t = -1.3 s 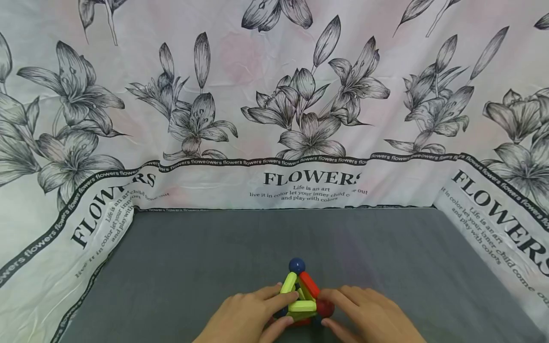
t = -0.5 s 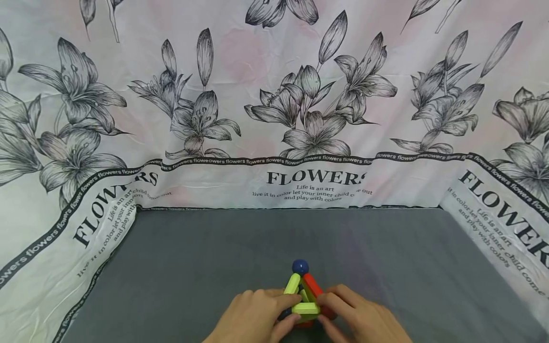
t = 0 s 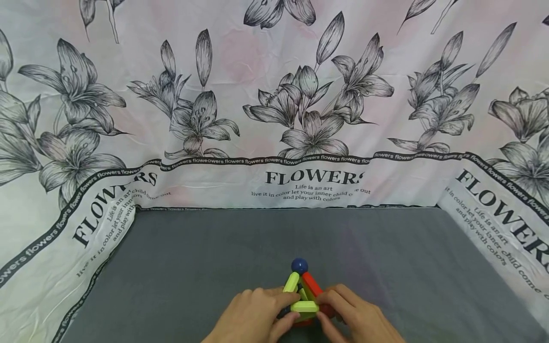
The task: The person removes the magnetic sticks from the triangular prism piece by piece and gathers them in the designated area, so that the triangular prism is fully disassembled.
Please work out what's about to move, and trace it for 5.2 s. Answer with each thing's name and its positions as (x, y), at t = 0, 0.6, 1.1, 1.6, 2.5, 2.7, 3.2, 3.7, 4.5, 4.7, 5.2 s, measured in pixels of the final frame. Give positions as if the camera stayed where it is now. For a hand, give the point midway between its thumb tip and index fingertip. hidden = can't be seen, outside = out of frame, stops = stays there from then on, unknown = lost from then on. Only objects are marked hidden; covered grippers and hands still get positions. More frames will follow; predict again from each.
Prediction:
red magnetic ball: (327, 310) (327, 309) (326, 310) (330, 312) (349, 286) (354, 273) (364, 242) (370, 220) (368, 212) stops
right hand: (318, 313) (317, 311) (318, 309) (323, 310) (340, 285) (347, 270) (362, 243) (368, 219) (370, 213) (370, 213) (363, 214)

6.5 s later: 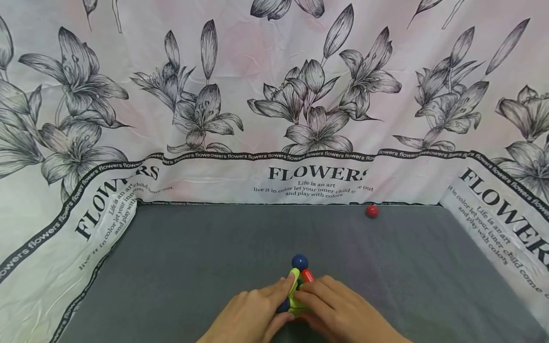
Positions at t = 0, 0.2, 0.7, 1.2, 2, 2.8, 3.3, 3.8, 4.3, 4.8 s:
short lime-green magnetic stick: (295, 302) (294, 302) (293, 305) (297, 302) (305, 297) (341, 233) (344, 216) (340, 212) stops
right hand: (297, 307) (294, 308) (292, 309) (292, 308) (307, 295) (341, 232) (349, 218) (345, 211) (343, 208) (339, 210)

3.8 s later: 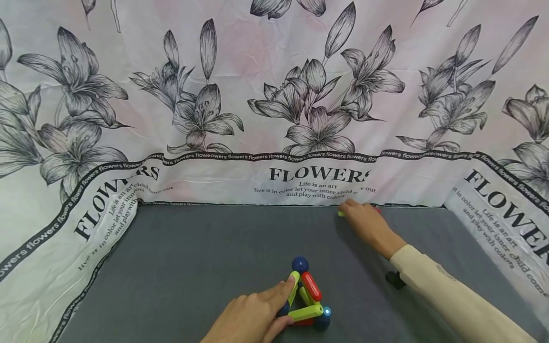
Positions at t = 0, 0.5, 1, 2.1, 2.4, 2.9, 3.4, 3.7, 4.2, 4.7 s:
short red magnetic stick: (311, 286) (311, 286) (311, 286) (311, 286) (312, 283) (313, 282) (319, 279) (321, 275) (321, 272) (324, 268)
right hand: (346, 213) (345, 210) (341, 211) (310, 272) (308, 283) (308, 285) (313, 279) (314, 275) (316, 274) (321, 270)

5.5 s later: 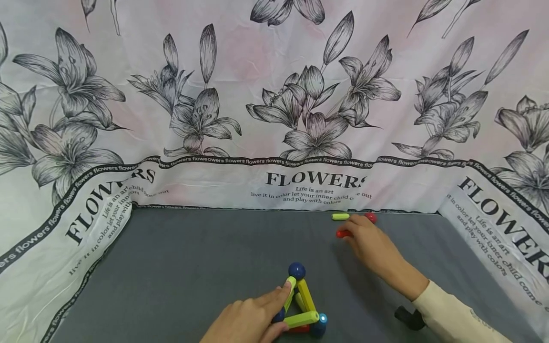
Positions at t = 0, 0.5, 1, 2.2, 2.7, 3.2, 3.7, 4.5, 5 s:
right hand: (346, 237) (345, 228) (345, 228) (329, 250) (324, 303) (324, 317) (318, 323) (320, 323) (325, 319)

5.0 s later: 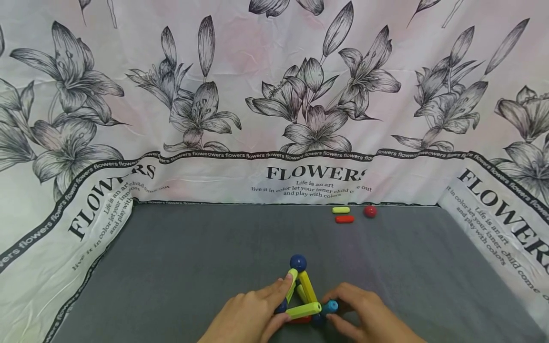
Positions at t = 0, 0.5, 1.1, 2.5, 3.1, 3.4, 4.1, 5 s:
short blue magnetic stick: (330, 307) (340, 297) (342, 278) (344, 230) (346, 229) (345, 230) hidden (347, 230)
right hand: (327, 310) (338, 298) (342, 281) (347, 230) (350, 228) (350, 229) (345, 238) (300, 317)

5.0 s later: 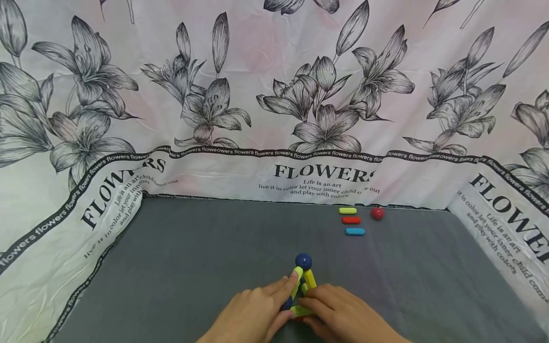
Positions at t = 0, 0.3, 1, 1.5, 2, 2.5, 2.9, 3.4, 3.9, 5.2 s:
long lime-green magnetic stick: (301, 311) (299, 311) (297, 324) (297, 324) (308, 327) (345, 293) (370, 258) (390, 238) (395, 222) (406, 215)
right hand: (304, 316) (301, 316) (298, 331) (296, 323) (304, 326) (339, 294) (370, 259) (389, 236) (400, 221) (371, 221)

